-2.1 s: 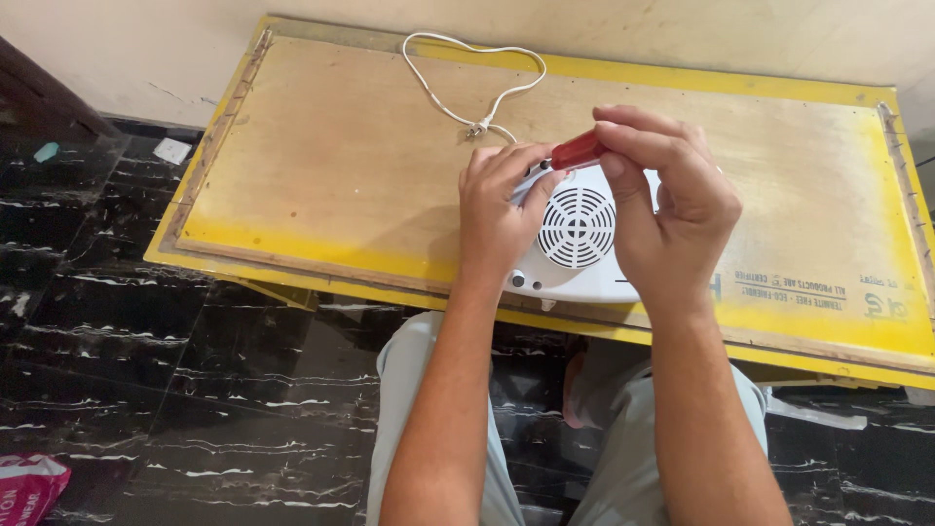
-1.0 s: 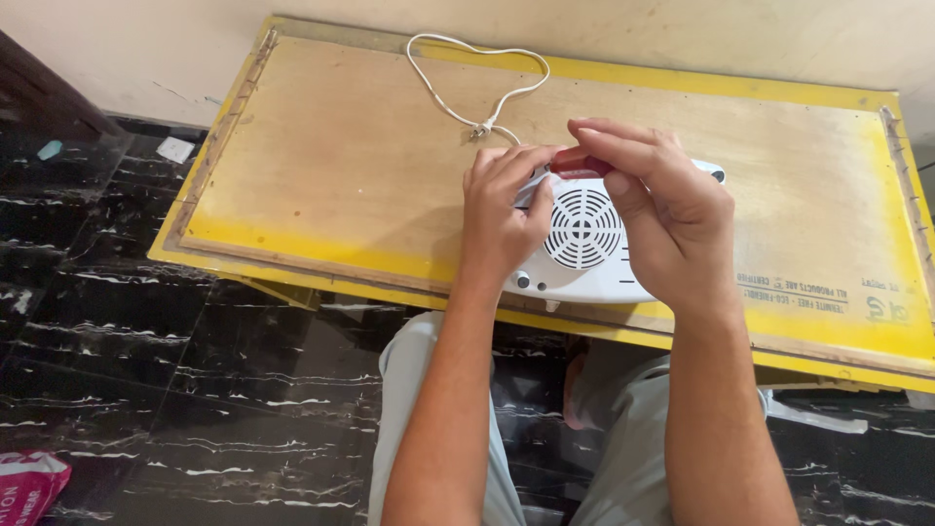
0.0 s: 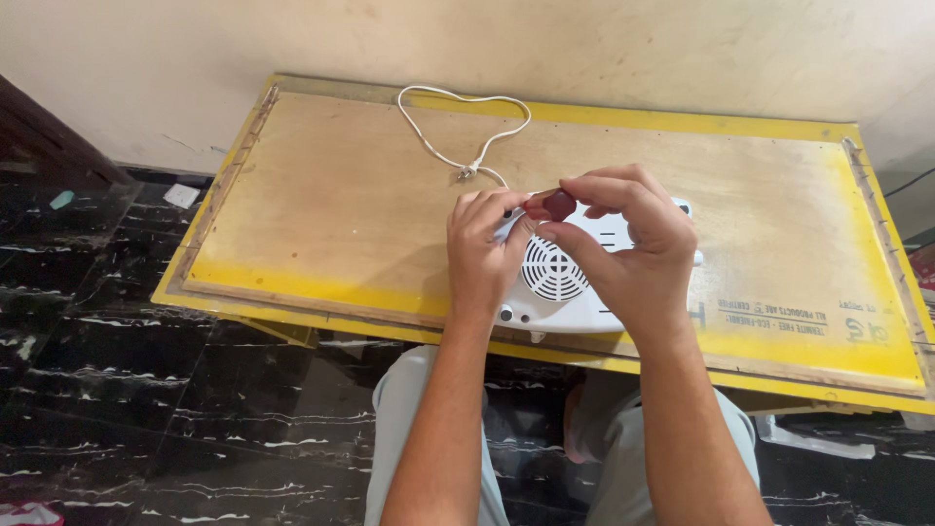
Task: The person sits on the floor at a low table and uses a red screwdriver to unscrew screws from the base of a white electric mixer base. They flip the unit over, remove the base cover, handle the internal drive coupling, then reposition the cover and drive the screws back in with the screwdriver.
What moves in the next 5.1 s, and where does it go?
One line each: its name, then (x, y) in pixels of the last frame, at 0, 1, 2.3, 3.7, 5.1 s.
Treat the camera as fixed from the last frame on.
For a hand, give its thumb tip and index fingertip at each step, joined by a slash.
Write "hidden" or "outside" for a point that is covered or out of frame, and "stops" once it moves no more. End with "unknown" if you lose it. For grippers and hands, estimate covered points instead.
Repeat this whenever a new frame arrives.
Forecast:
right hand: (543, 225)/(568, 183) (550, 220)/(576, 189) (574, 214)/(575, 184) stops

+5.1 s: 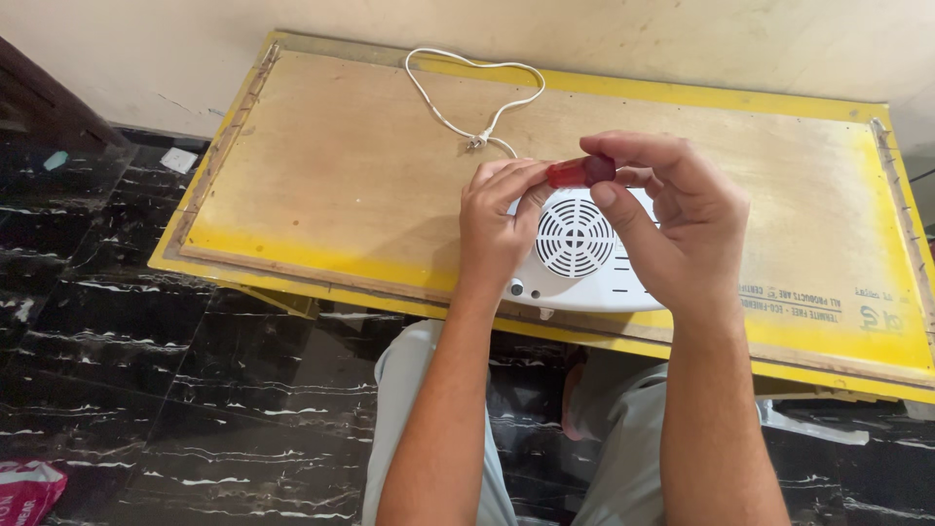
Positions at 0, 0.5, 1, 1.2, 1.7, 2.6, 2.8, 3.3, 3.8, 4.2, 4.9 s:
left hand: (553, 182)/(556, 163) (558, 183)/(548, 166) (562, 182)/(565, 149) (557, 182)/(558, 159) (562, 183)/(556, 163) (559, 184)/(546, 168) (560, 182)/(547, 167) (552, 180)/(550, 163) (562, 178)/(540, 175) (556, 176)/(555, 158) (554, 180)/(557, 163)
right hand: (598, 188)/(607, 144) (582, 207)/(608, 173) (613, 171)/(614, 147) (605, 177)/(595, 160) (586, 194)/(625, 154) (570, 206)/(594, 153) (562, 202)/(589, 151) (602, 186)/(595, 132) (569, 187)/(592, 142) (604, 182)/(600, 122) (580, 197)/(591, 143)

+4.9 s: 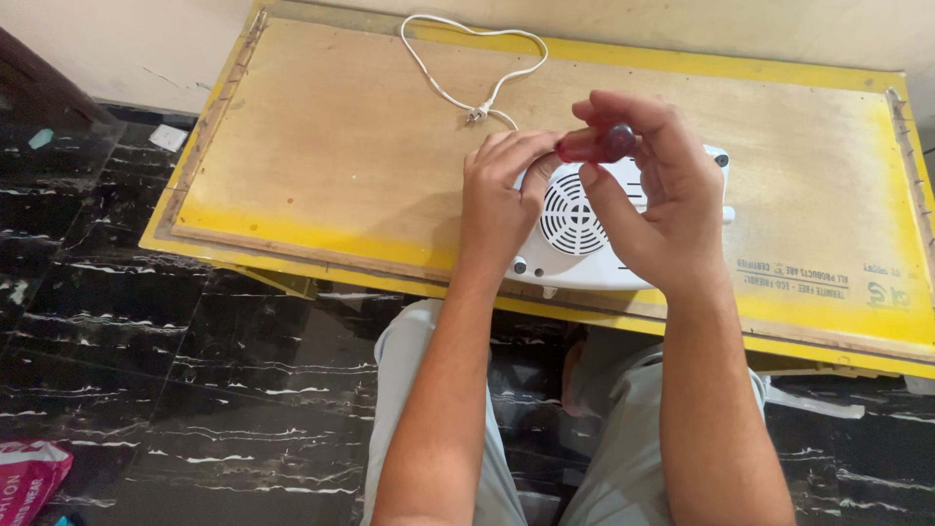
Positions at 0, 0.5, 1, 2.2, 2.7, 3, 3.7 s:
red-handled screwdriver: (589, 145) (590, 149) (588, 148) (687, 124) (621, 170) (604, 184) (590, 234)
white electric mixer base: (611, 218) (611, 218) (611, 218) (610, 206) (612, 188) (609, 190) (605, 191)
left hand: (559, 152)/(562, 134) (563, 161)/(549, 137) (556, 161)/(558, 141) (558, 236)/(516, 123) (570, 210)/(517, 107) (563, 206)/(501, 109) (555, 207)/(476, 157)
right hand: (587, 169)/(600, 110) (564, 162)/(587, 121) (564, 174)/(589, 101) (686, 123)/(810, 48) (605, 185)/(661, 107) (589, 201)/(633, 131) (575, 243)/(614, 210)

